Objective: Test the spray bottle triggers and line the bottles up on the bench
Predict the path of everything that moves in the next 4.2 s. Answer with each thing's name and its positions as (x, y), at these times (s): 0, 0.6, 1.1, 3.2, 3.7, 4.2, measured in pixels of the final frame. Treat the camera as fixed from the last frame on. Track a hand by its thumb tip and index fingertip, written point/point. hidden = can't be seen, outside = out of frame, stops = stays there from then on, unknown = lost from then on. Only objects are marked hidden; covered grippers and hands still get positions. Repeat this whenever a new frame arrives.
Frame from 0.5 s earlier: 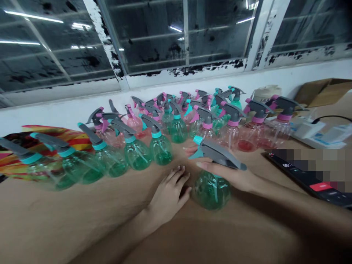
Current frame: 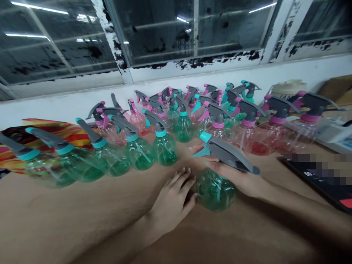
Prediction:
right hand: (206, 164)/(194, 150) (204, 166)/(193, 150) (205, 162)/(206, 164) (206, 161)/(201, 152) (209, 160)/(205, 159) (208, 159)/(207, 157)

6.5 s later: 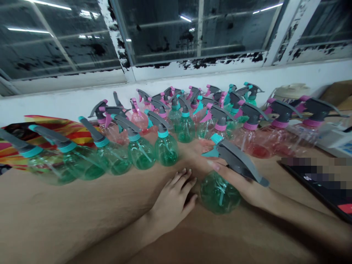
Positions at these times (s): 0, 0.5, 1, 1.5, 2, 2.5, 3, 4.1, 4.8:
green spray bottle with grey and teal trigger: (222, 182) (222, 183) (223, 188) (221, 188) (218, 190) (189, 160) (188, 151) (187, 145) (187, 145)
pink spray bottle with grey and pink trigger: (219, 131) (219, 131) (219, 131) (219, 131) (219, 131) (219, 131) (219, 131) (219, 131) (215, 142)
left hand: (195, 195)/(197, 180) (195, 195)/(197, 180) (195, 196)/(197, 180) (194, 195)/(195, 179) (195, 195)/(195, 184) (194, 197)/(193, 194) (195, 198)/(195, 190) (190, 195)/(195, 187) (190, 195)/(194, 185)
right hand: (209, 166)/(204, 156) (208, 164)/(206, 159) (209, 166)/(209, 166) (206, 182)/(206, 166) (223, 192)/(229, 169) (194, 155)/(203, 147) (189, 144)/(198, 140) (230, 143)/(229, 141) (211, 141)/(220, 135)

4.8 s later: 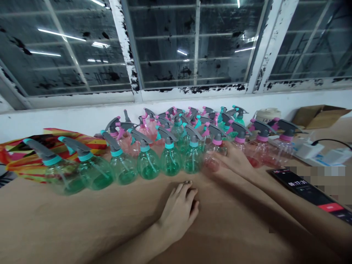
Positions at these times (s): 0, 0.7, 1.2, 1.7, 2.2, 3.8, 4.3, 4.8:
pink spray bottle with grey and pink trigger: (214, 153) (228, 167) (225, 169) (225, 169) (225, 169) (224, 193) (223, 191) (221, 188)
right hand: (210, 151)/(217, 147) (226, 169)/(235, 163) (204, 140)/(205, 133) (189, 133)/(194, 134) (194, 128)/(201, 125) (217, 178)/(217, 176) unknown

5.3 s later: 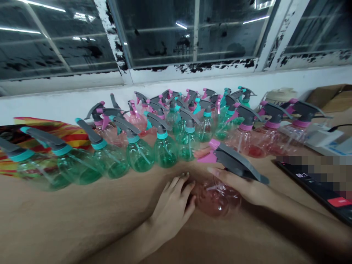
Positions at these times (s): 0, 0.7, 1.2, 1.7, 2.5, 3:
right hand: (209, 170)/(197, 150) (213, 164)/(216, 170) (213, 164)/(207, 155) (212, 166)/(208, 161) (212, 168)/(205, 156) (213, 165)/(207, 162)

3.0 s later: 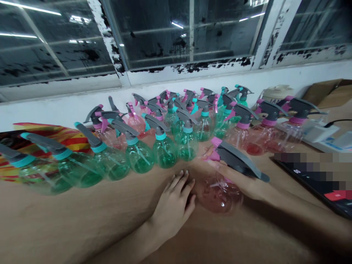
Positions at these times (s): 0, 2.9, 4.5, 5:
pink spray bottle with grey and pink trigger: (222, 184) (218, 158) (215, 139) (215, 139)
pink spray bottle with grey and pink trigger: (239, 136) (239, 136) (235, 138) (255, 162)
right hand: (211, 164)/(205, 161) (222, 152)/(222, 146) (236, 129)/(242, 127) (253, 159)/(256, 146)

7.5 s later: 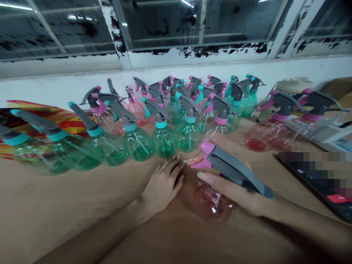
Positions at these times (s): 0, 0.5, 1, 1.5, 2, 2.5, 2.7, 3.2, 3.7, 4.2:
pink spray bottle with grey and pink trigger: (216, 189) (216, 190) (219, 191) (215, 189) (215, 190) (213, 201) (211, 198) (210, 198) (209, 197) (208, 194)
right hand: (200, 177)/(194, 165) (202, 174)/(196, 169) (201, 172)/(203, 179) (201, 169)/(195, 166) (196, 172)/(202, 173) (195, 175)/(204, 184) (198, 175)/(195, 174) (198, 174)/(192, 172) (193, 170)/(204, 179) (197, 172)/(198, 169)

